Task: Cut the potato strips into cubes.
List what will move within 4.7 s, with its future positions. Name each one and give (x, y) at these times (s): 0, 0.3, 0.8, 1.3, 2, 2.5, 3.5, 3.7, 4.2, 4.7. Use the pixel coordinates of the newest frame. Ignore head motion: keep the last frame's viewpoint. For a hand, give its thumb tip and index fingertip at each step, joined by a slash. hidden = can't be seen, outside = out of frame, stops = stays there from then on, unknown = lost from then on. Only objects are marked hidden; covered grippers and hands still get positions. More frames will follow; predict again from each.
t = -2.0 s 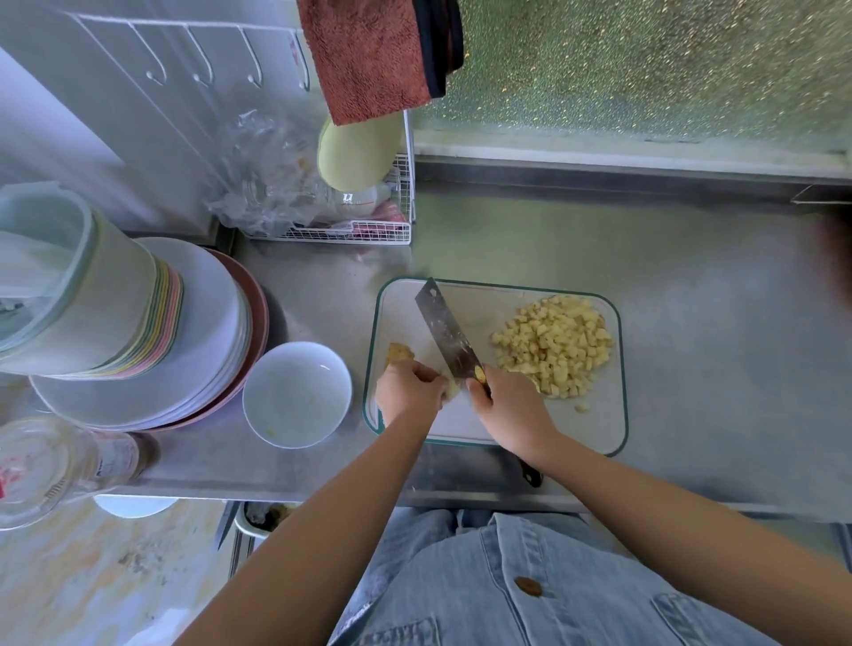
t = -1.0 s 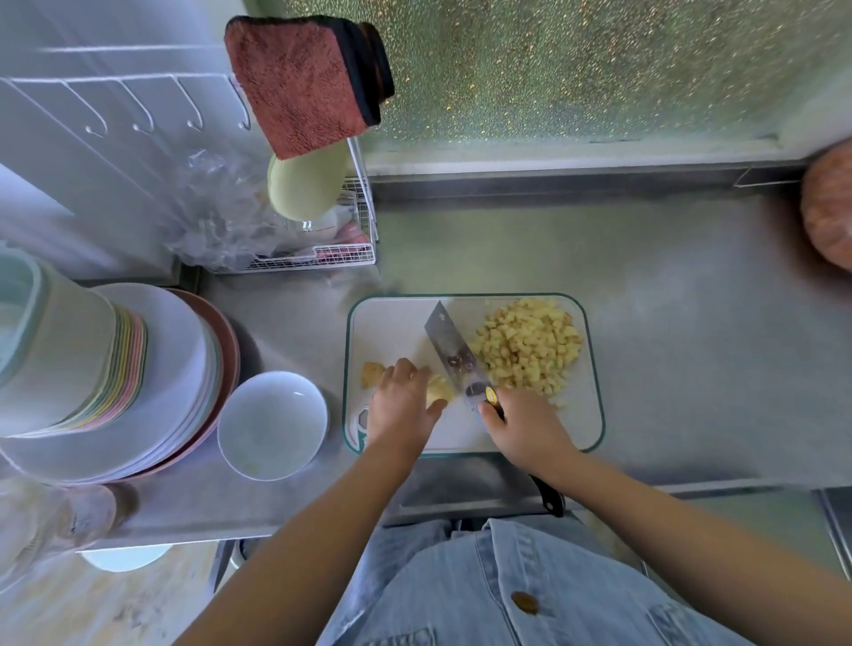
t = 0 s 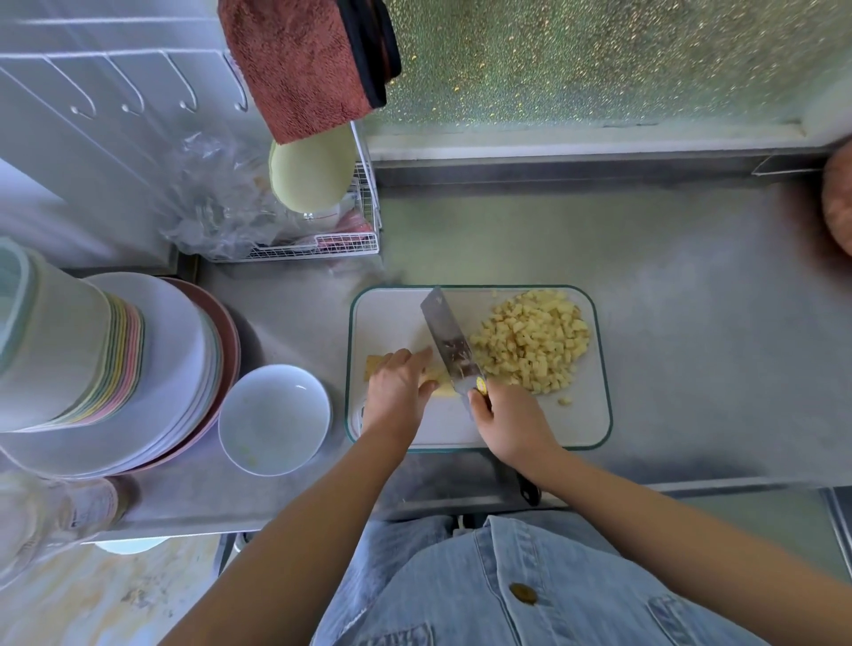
cleaver with black handle: (453, 346) (445, 355) (436, 349) (436, 355) (428, 350) (428, 353) (445, 343) (417, 365) (439, 359) (520, 327)
left hand: (432, 394)/(430, 366) (421, 387)/(424, 383) (420, 384)/(425, 380) (419, 382)/(421, 375) (415, 380)/(420, 377) (418, 391)/(412, 380) (403, 382)/(406, 376) (389, 396)/(399, 390) (387, 384)/(399, 373) (479, 384)/(504, 355)
right hand: (471, 389)/(487, 410) (469, 396)/(485, 414) (459, 388)/(466, 398) (460, 394)/(472, 411) (451, 390)/(457, 400) (453, 391)/(468, 408) (464, 383)/(480, 403) (440, 406)/(456, 426) (468, 398)/(489, 421) (529, 360)/(533, 376)

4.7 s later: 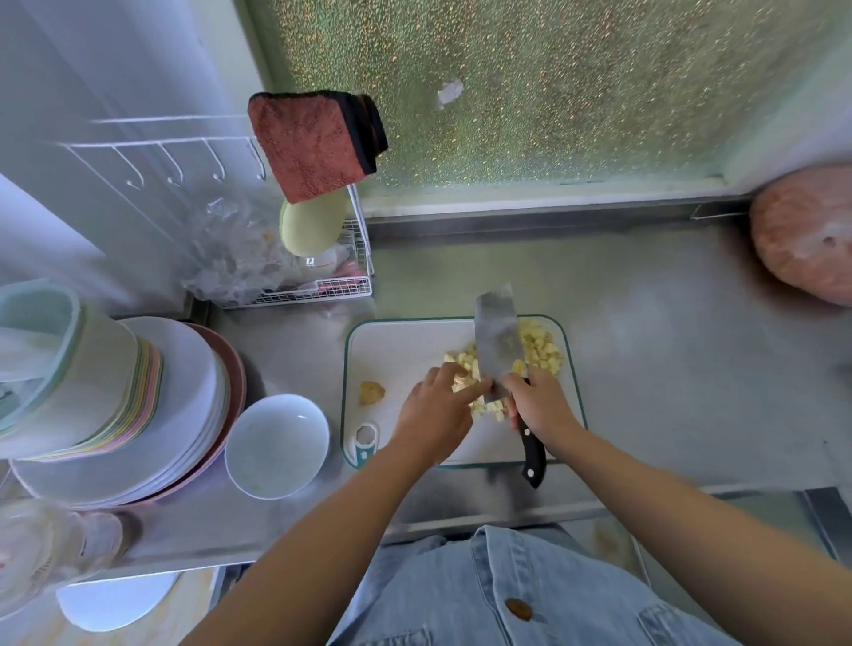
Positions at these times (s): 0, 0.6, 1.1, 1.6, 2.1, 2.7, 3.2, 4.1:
cleaver with black handle: (499, 349) (453, 358) (441, 359) (435, 363) (424, 362) (437, 371) (439, 375) (433, 378)
small potato piece: (370, 393) (370, 393) (370, 393) (370, 393) (370, 393) (379, 385) (432, 396) (430, 398)
left hand: (466, 403)/(487, 376) (448, 363)/(461, 369) (432, 367)/(455, 376) (418, 365)/(435, 372) (414, 362)/(429, 372) (365, 389)/(376, 383) (428, 397)/(423, 393) (431, 400)/(423, 402)
right hand: (509, 378)/(513, 392) (493, 394)/(481, 364) (475, 386)/(454, 363) (481, 382)/(464, 371) (464, 387)/(460, 355) (468, 406)/(485, 419) (472, 418)/(483, 429) (464, 415)/(470, 425)

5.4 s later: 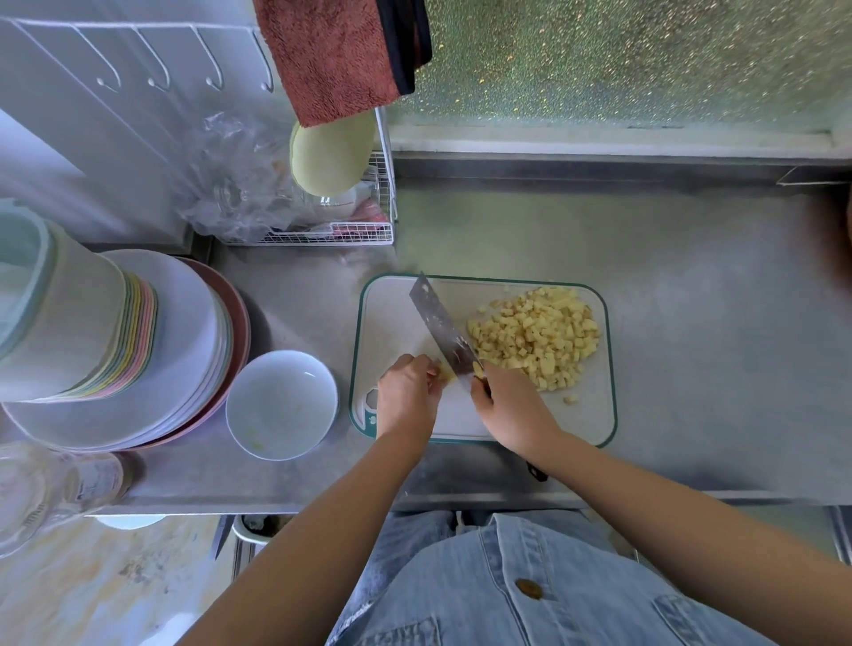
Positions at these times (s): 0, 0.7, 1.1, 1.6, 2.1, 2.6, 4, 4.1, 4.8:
cleaver with black handle: (446, 330) (427, 331) (427, 349) (406, 362) (482, 320) (463, 342) (434, 335) (435, 334) (428, 334)
small potato piece: (443, 372) (444, 374) (445, 375) (445, 371) (446, 366) (444, 377) (437, 381) (439, 381) (432, 386)
left hand: (439, 378)/(435, 372) (439, 371)/(434, 370) (412, 330)/(424, 353) (382, 350)/(389, 356) (430, 366)/(451, 336) (438, 376)/(435, 372) (433, 383)/(428, 382) stops
right hand: (476, 377)/(485, 395) (459, 371)/(463, 380) (472, 398)/(456, 373) (445, 378)/(444, 350) (510, 385)/(512, 391) (495, 401)/(501, 407) (470, 389)/(465, 382) (474, 389)/(472, 391) (464, 388)/(459, 366)

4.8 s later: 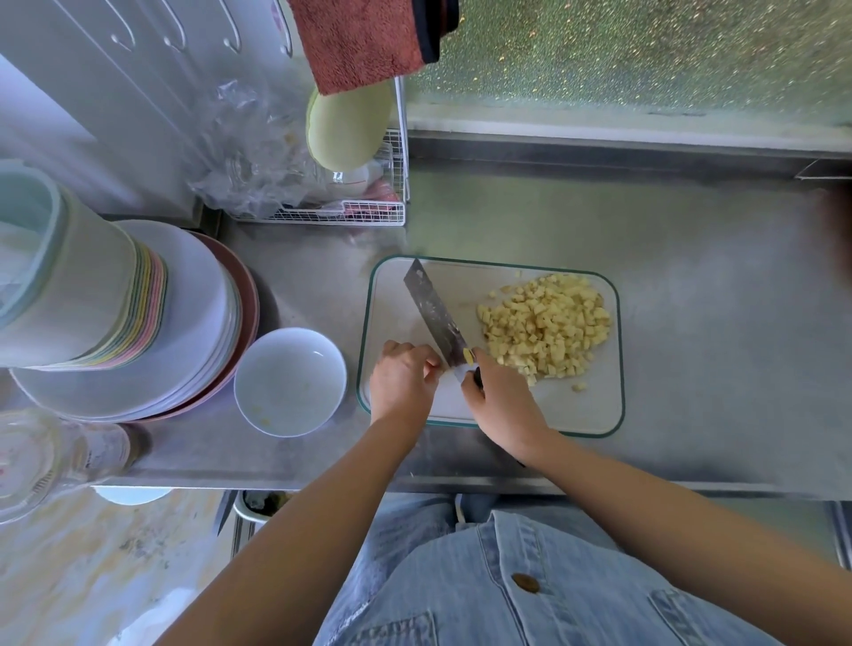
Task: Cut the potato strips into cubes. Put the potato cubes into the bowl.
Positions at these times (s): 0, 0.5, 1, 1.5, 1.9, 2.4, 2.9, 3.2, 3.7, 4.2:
cleaver with black handle: (438, 317) (433, 334) (455, 310) (484, 327) (487, 331) (500, 327) (614, 307) (654, 304) (638, 303) (615, 320)
small white bowl: (290, 381) (290, 381) (290, 381) (290, 381) (291, 382) (386, 336) (415, 336) stops
pile of potato cubes: (546, 326) (546, 326) (546, 326) (546, 326) (546, 326) (546, 326) (546, 326) (546, 326) (546, 326) (565, 328)
left hand: (436, 369)/(436, 366) (428, 373)/(428, 372) (426, 368)/(429, 365) (405, 376)/(415, 365) (323, 391)/(365, 396) (383, 381)/(395, 374) (503, 390)/(494, 406) (544, 349)/(528, 317) (537, 308)/(512, 271) (537, 315)/(515, 280)
right hand: (473, 371)/(468, 351) (473, 385)/(467, 381) (482, 367)/(478, 367) (511, 378)/(512, 383) (511, 376)/(514, 389) (533, 380)/(536, 389) (636, 359)/(638, 373) (680, 340)/(682, 365) (669, 337)/(675, 356) (646, 348)/(665, 367)

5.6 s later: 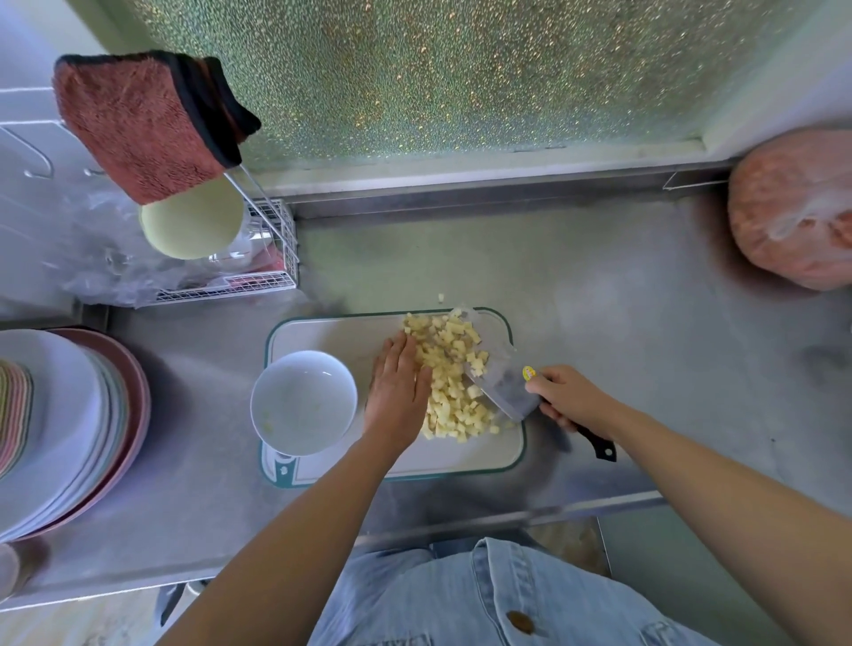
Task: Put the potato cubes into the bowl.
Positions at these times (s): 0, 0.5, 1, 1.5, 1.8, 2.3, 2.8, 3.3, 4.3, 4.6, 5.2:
cleaver with black handle: (495, 370) (424, 402) (351, 401) (353, 398) (346, 399) (426, 373) (546, 391) (483, 384) (449, 389) (368, 396) (337, 385)
pile of potato cubes: (450, 373) (396, 395) (335, 377) (427, 391) (427, 391) (427, 391) (427, 391) (450, 387) (435, 395) (367, 396) (349, 396)
left hand: (423, 363)/(409, 334) (367, 372)/(366, 333) (302, 416)/(290, 376) (326, 429)/(304, 370) (318, 415)/(284, 367) (314, 437)/(319, 417) (448, 407)/(434, 365) (438, 397)/(419, 357) (394, 386)/(398, 366) (329, 368)/(335, 340) (320, 389)/(331, 364)
right hand: (527, 381)/(546, 394) (455, 402)/(469, 417) (396, 401)/(413, 418) (387, 398)/(401, 420) (390, 404)/(405, 424) (462, 391)/(478, 421) (570, 416)/(573, 448) (506, 413)/(514, 447) (480, 398)/(494, 424) (396, 398)/(412, 415) (372, 393)/(386, 412)

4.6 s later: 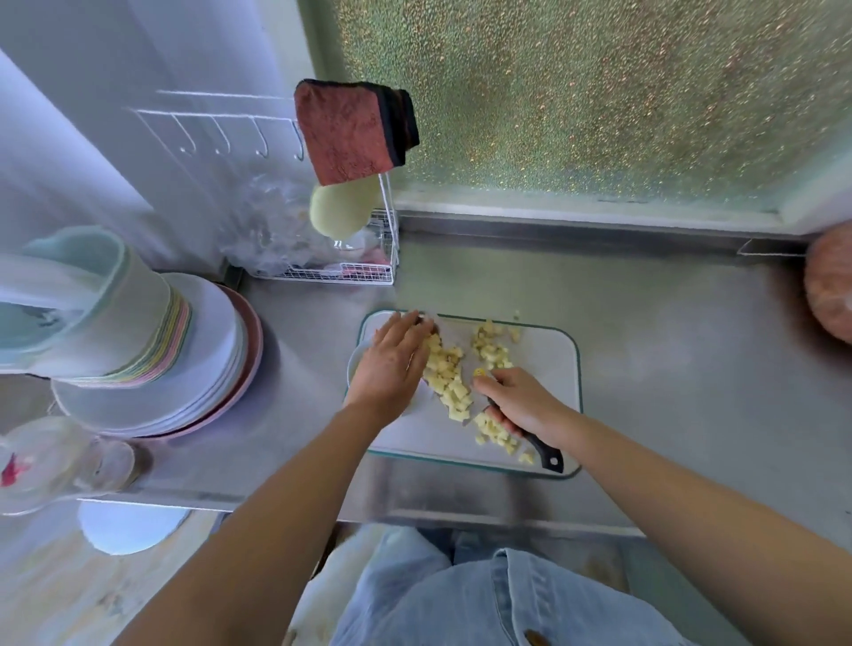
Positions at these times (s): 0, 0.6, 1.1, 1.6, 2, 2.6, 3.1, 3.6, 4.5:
cleaver with black handle: (453, 373) (428, 358) (425, 357) (426, 351) (420, 345) (418, 336) (424, 328) (567, 348) (525, 351)
pile of potato cubes: (449, 376) (432, 374) (433, 373) (431, 375) (423, 380) (381, 364) (391, 362) (390, 380) (390, 380)
left hand: (424, 343)/(429, 324) (415, 357)/(421, 344) (401, 357)/(400, 335) (401, 376)/(406, 357) (406, 382)/(412, 364) (418, 389)/(427, 363) (405, 387)/(406, 375) (482, 348)/(476, 323) (491, 349)/(496, 339)
right hand: (476, 379)/(489, 396) (455, 371)/(467, 388) (456, 368)/(469, 391) (456, 366)/(462, 388) (454, 364)/(461, 384) (445, 348)/(449, 373) (450, 342)/(461, 368) (596, 372)/(608, 393) (559, 361)/(580, 367)

